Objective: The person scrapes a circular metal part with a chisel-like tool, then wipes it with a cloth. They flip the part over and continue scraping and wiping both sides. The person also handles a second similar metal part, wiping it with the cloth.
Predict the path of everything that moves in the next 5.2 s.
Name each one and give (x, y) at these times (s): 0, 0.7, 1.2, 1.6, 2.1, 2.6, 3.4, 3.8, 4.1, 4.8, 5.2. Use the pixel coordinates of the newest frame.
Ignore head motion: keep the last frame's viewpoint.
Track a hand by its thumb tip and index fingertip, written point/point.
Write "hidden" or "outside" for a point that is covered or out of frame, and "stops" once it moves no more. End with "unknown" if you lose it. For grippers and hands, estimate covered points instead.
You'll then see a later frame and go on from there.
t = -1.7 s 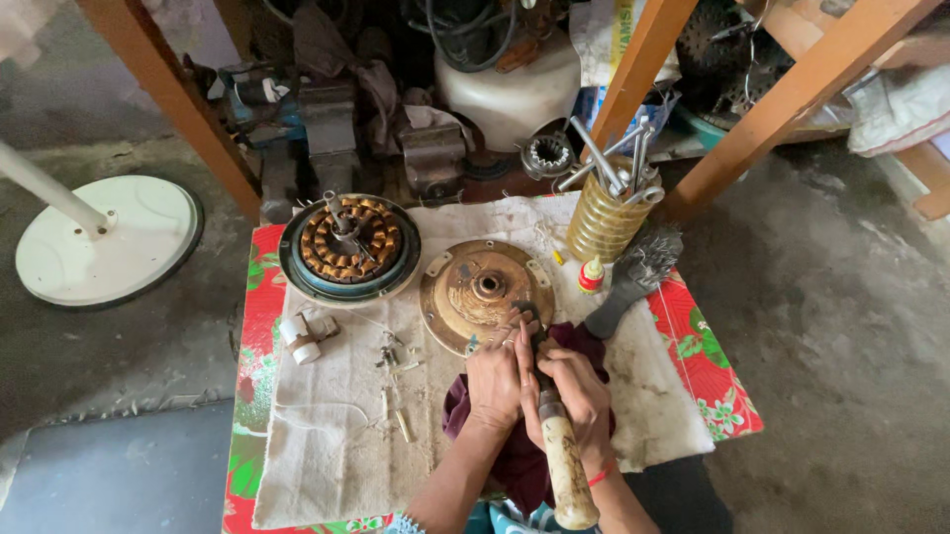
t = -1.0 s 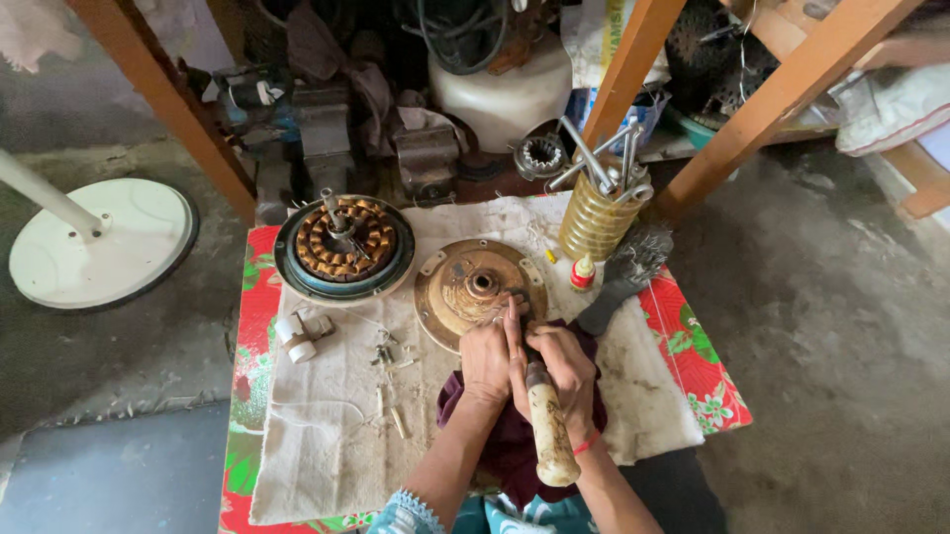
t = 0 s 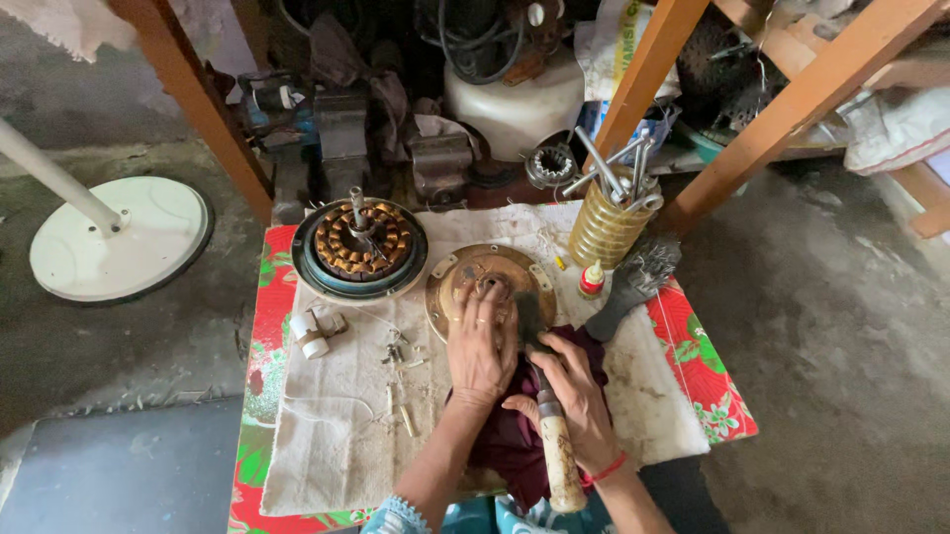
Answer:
chisel with pale handle: (548, 403) (570, 383) (579, 372) (625, 361) (604, 361) (615, 365) (613, 325) (607, 318) (619, 337) (605, 322) (601, 318)
left hand: (515, 314)/(498, 282) (521, 341)/(445, 265) (526, 338)/(448, 269) (522, 339)/(470, 266) stops
right hand: (506, 402)/(532, 350) (589, 351)/(579, 328) (547, 349)/(543, 301) (560, 335)/(554, 311) (545, 319)/(546, 314) (554, 327)/(549, 306) (546, 299)/(542, 288) (536, 286)/(540, 280) (548, 302)/(549, 299) (538, 291)/(541, 283) (533, 286)/(535, 278)

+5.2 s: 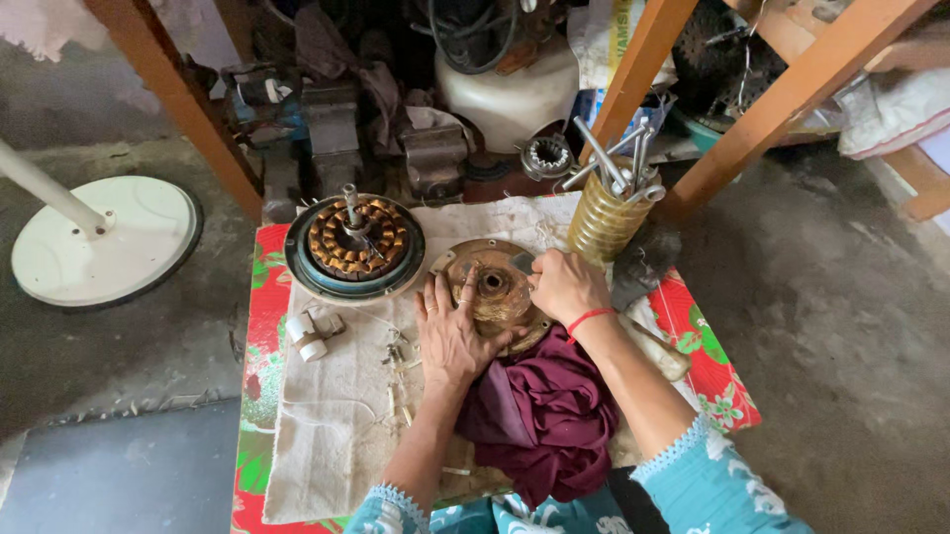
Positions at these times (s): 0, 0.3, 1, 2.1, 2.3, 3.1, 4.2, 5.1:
chisel with pale handle: (604, 313) (621, 364) (634, 380) (613, 358) (621, 388) (624, 389) (615, 346) (607, 325)
right hand: (534, 280)/(537, 271) (555, 318)/(556, 307) (558, 338)/(559, 322) (539, 311)/(543, 305) (552, 334)/(555, 323) (552, 335)/(556, 323) (542, 300)/(548, 292) (533, 286)/(540, 279)

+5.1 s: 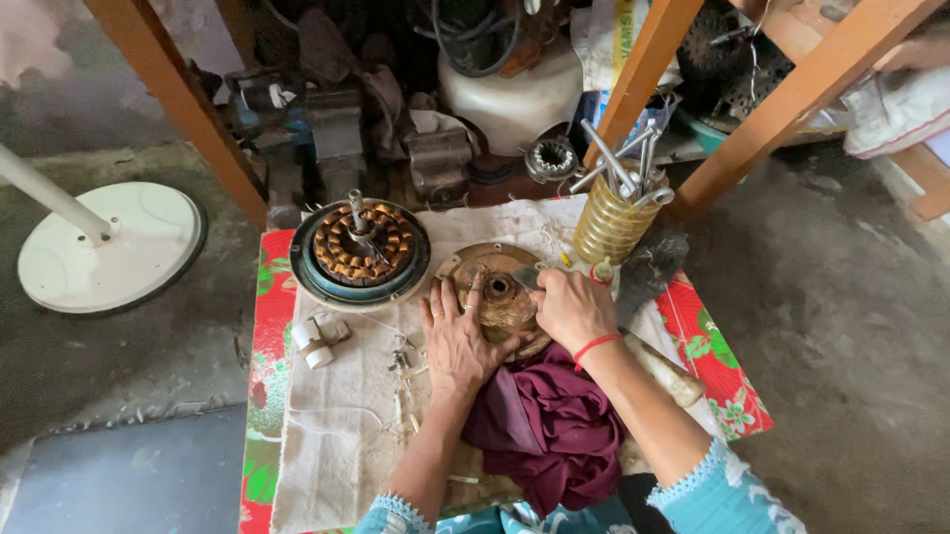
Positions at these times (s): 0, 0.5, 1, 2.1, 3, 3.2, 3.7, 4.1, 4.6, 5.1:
chisel with pale handle: (610, 331) (612, 331) (611, 333) (617, 342) (621, 391) (640, 387) (646, 389) (631, 371) (622, 357) (637, 397)
left hand: (531, 336)/(476, 271) (534, 336)/(477, 270) (534, 336)/(478, 271) (535, 338)/(480, 274) (474, 302)/(456, 273) (533, 341)/(470, 271) stops
right hand: (536, 292)/(543, 284) (536, 293)/(546, 292) (537, 297)/(549, 295) (546, 302)/(551, 291) (576, 339)/(577, 325) (590, 332)/(591, 332) (580, 340)/(581, 342) (566, 315)/(575, 322) (562, 305)/(572, 312) (568, 338)/(579, 344)

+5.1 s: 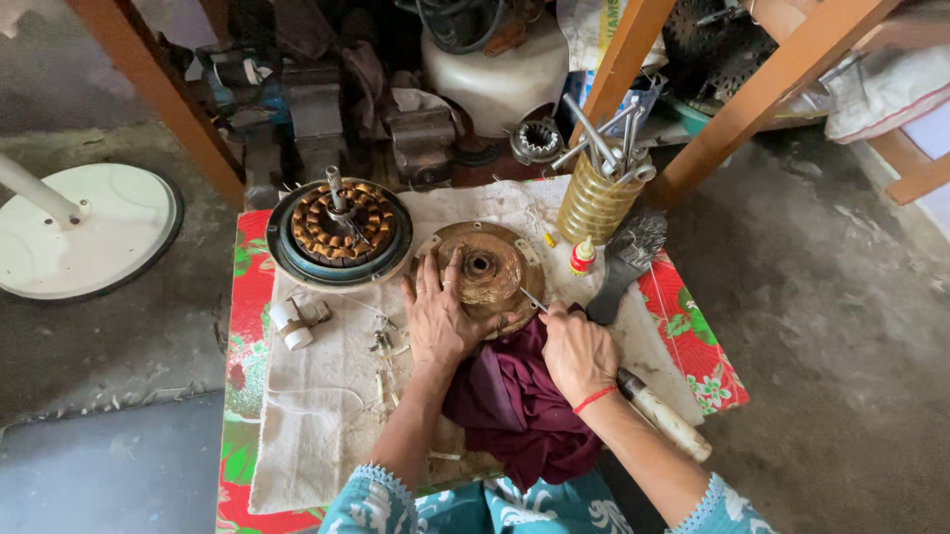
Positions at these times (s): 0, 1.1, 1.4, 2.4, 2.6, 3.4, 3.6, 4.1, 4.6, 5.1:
chisel with pale handle: (615, 371) (620, 390) (619, 360) (615, 350) (616, 355) (614, 384) (605, 395) (588, 378) (594, 363) (590, 354)
right hand: (547, 315)/(559, 320) (549, 324)/(554, 310) (546, 311)/(554, 310) (553, 302)/(555, 302) (549, 307)/(553, 306) (557, 309)/(557, 300) (551, 334)/(547, 313) (539, 321)/(541, 295) (542, 305)/(541, 294) (541, 294)/(542, 282)

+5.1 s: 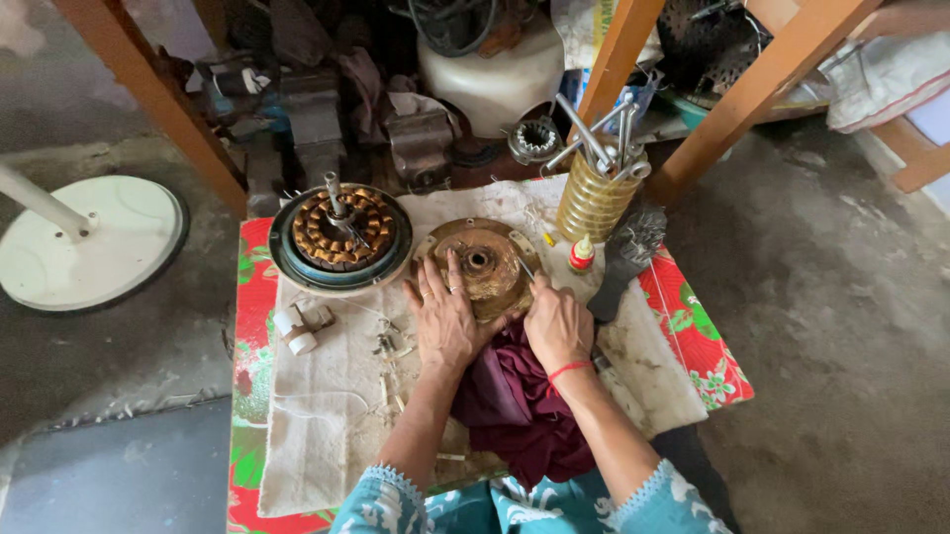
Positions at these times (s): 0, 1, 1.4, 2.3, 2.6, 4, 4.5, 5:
round brass-colored metal cover: (479, 273) (479, 272) (476, 271) (487, 253) (499, 200) (482, 285) stops
chisel with pale handle: (588, 350) (597, 372) (587, 356) (595, 355) (596, 361) (597, 359) (607, 378) (608, 362)
left hand: (514, 317)/(443, 250) (516, 313)/(442, 248) (512, 313)/(440, 246) (446, 232)/(437, 244) (486, 189)/(473, 159) (467, 340)/(441, 339) (529, 336)/(485, 257) (522, 337)/(484, 258)
right hand: (537, 291)/(538, 279) (539, 315)/(541, 293) (539, 298)/(538, 279) (554, 296)/(570, 290) (555, 302)/(573, 278) (555, 296)/(562, 279) (549, 319)/(548, 312) (547, 302)/(549, 293)

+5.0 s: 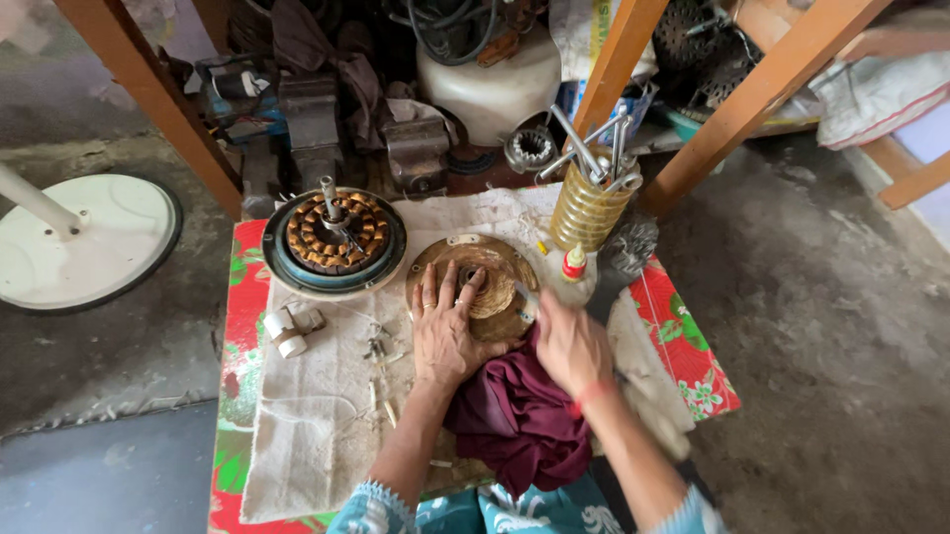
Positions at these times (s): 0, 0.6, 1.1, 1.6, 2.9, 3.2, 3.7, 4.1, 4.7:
round brass-colored metal cover: (473, 291) (475, 294) (469, 293) (474, 297) (469, 290) (465, 289) (491, 286) (499, 211) (452, 284)
chisel with pale handle: (603, 371) (597, 378) (574, 358) (642, 386) (596, 420) (623, 363) (638, 373) (643, 386) (643, 386)
maroon cloth: (517, 415) (517, 415) (517, 415) (517, 415) (517, 415) (517, 415) (517, 415) (525, 405) (540, 381)
left hand: (517, 345)/(479, 266) (511, 345)/(477, 269) (506, 323)/(453, 263) (489, 323)/(425, 276) (491, 347)/(415, 284) (468, 301)/(396, 281) (442, 268)/(420, 274) (489, 224)/(471, 222) (388, 244)/(429, 234)
right hand: (542, 311)/(544, 301) (538, 320)/(542, 311) (534, 303)/(534, 289) (552, 362)/(553, 342) (527, 361)/(530, 341) (554, 320)/(563, 298) (572, 329)/(585, 309) (568, 338)/(574, 322) (614, 272)/(602, 294)

